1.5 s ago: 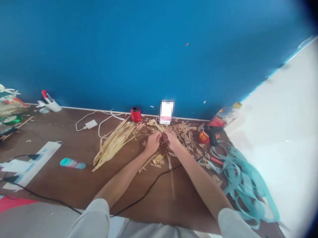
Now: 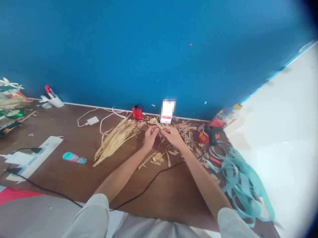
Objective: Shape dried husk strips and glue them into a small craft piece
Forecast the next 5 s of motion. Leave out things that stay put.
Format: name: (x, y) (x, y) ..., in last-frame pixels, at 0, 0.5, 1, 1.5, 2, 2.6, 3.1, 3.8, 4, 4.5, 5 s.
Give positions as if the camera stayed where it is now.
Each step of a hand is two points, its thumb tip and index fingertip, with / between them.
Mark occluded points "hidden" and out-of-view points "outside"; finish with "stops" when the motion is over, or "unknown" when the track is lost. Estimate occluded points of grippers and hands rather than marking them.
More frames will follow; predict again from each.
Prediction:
left hand: (158, 129)/(158, 128) (161, 131)/(161, 128) (162, 132)/(162, 134) (164, 133)/(163, 139) (163, 133)/(162, 136) (160, 131)/(161, 129) (159, 131)/(160, 129) (160, 133)/(162, 130) (163, 134)/(164, 131) (164, 135)/(165, 131) (162, 133)/(163, 134)
right hand: (162, 131)/(161, 132) (164, 133)/(161, 134) (165, 130)/(164, 131) (166, 128)/(165, 131) (164, 130)/(164, 132) (163, 131)/(165, 126) (162, 134)/(163, 129) (167, 128)/(168, 124) (166, 129)/(167, 128) (165, 131)/(165, 130) (164, 131)/(163, 130)

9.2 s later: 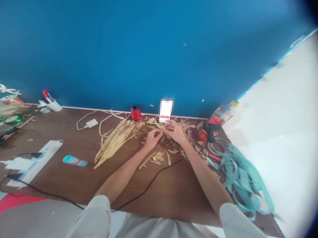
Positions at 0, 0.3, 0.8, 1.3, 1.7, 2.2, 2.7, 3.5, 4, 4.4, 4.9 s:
right hand: (165, 131)/(166, 122) (166, 129)/(165, 125) (167, 128)/(167, 130) (167, 128)/(167, 130) (167, 129)/(166, 131) (166, 131)/(166, 134) (166, 134)/(166, 135) (166, 135)/(167, 135) (166, 135)/(167, 135) (167, 137)/(167, 137) (168, 139)/(167, 138)

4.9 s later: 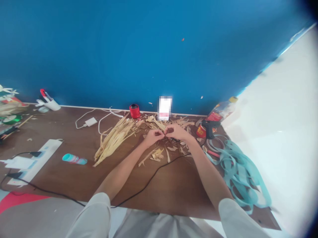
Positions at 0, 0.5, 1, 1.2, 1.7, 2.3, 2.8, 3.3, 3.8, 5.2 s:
right hand: (167, 136)/(166, 135) (165, 134)/(164, 133) (165, 133)/(165, 136) (166, 132)/(167, 136) (165, 131)/(165, 134) (166, 132)/(165, 134) (165, 131)/(164, 132) (166, 130)/(164, 130) (167, 129)/(165, 132) (164, 131)/(161, 132)

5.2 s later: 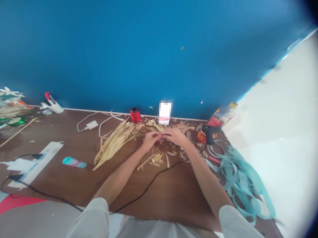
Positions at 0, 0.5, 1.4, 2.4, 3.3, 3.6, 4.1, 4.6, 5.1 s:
right hand: (164, 136)/(161, 136) (164, 135)/(162, 135) (166, 135)/(163, 137) (165, 135)/(163, 136) (164, 137)/(162, 134) (165, 136)/(162, 138) (167, 136)/(165, 138) (166, 136)/(165, 138) (169, 134)/(170, 136)

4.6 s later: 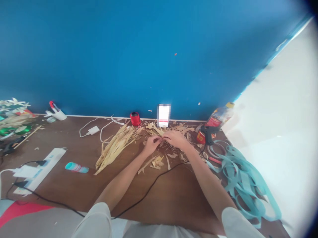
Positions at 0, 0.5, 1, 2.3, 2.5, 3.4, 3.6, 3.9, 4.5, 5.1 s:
right hand: (165, 137)/(164, 140) (168, 136)/(169, 138) (168, 136)/(169, 139) (167, 138)/(166, 139) (166, 137)/(165, 138) (167, 140)/(165, 141) (167, 140)/(165, 141) (165, 139)/(167, 142) (166, 136)/(166, 139) (168, 132)/(168, 132)

